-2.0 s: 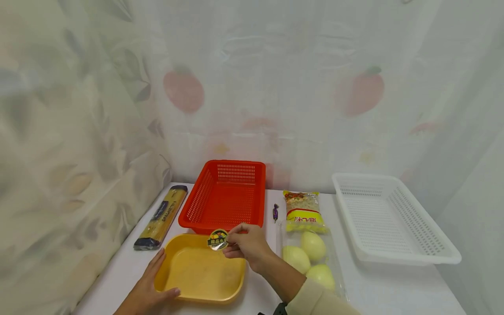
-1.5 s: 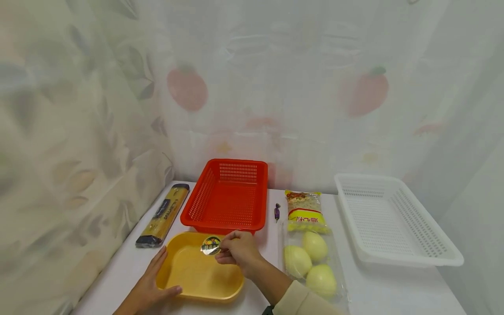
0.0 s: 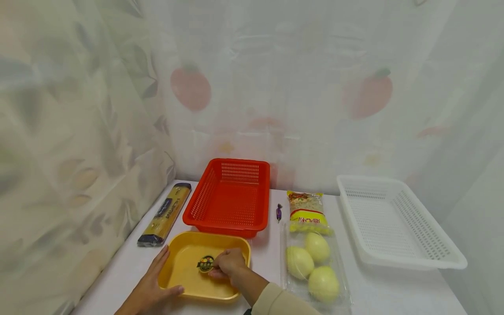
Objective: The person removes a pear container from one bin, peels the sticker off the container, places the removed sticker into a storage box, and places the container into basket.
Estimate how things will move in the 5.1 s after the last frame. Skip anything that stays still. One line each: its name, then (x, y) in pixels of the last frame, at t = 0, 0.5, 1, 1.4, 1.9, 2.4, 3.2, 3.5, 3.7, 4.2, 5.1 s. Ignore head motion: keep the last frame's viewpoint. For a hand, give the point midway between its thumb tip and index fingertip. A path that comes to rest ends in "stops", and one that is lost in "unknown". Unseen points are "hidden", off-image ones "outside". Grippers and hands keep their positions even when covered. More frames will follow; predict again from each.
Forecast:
right hand: (208, 265) (207, 268) (208, 269) (209, 270) (208, 270) (209, 269) (209, 260) (211, 254) (213, 253) (220, 249) (255, 236)

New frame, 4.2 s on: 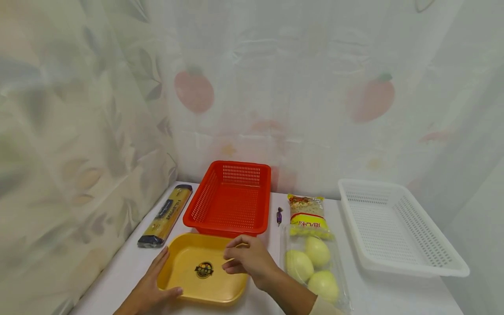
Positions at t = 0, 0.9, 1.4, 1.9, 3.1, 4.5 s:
right hand: (219, 251) (253, 238) (274, 233) (296, 234) (330, 237) (334, 257)

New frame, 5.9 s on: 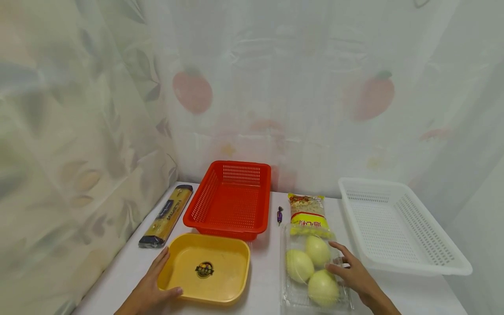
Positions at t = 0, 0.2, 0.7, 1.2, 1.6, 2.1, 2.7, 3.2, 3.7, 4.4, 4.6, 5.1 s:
left hand: (169, 269) (169, 268) (169, 269) (168, 264) (169, 259) (174, 253) (185, 245) (199, 241) (221, 240) (249, 245) (257, 246) (274, 249)

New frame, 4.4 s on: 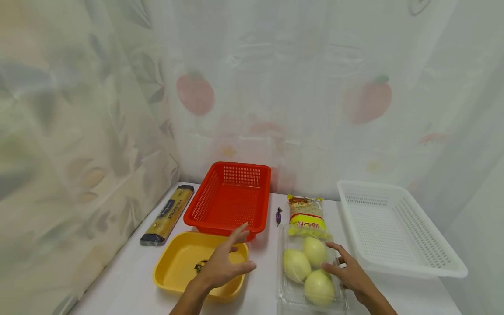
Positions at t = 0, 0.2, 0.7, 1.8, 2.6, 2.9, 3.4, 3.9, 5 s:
clear plastic container of pears: (311, 269) (311, 269) (311, 269) (311, 269) (311, 269) (311, 267) (311, 269) (310, 268) (306, 251)
left hand: (247, 243) (254, 244) (271, 247) (282, 251) (289, 255) (291, 257) (290, 257) (291, 255) (286, 235)
right hand: (318, 255) (319, 254) (319, 255) (319, 255) (319, 254) (318, 254) (318, 253) (317, 253) (315, 238)

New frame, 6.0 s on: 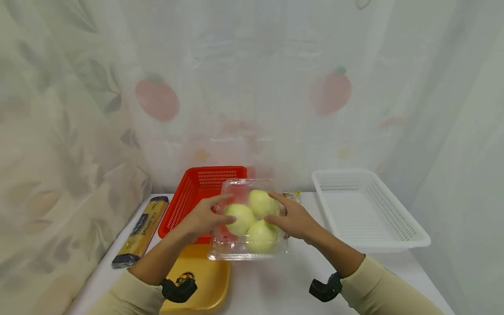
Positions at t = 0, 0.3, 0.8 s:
clear plastic container of pears: (252, 220) (240, 212) (223, 204)
left hand: (229, 208) (218, 201) (203, 194)
right hand: (261, 206) (249, 199) (232, 191)

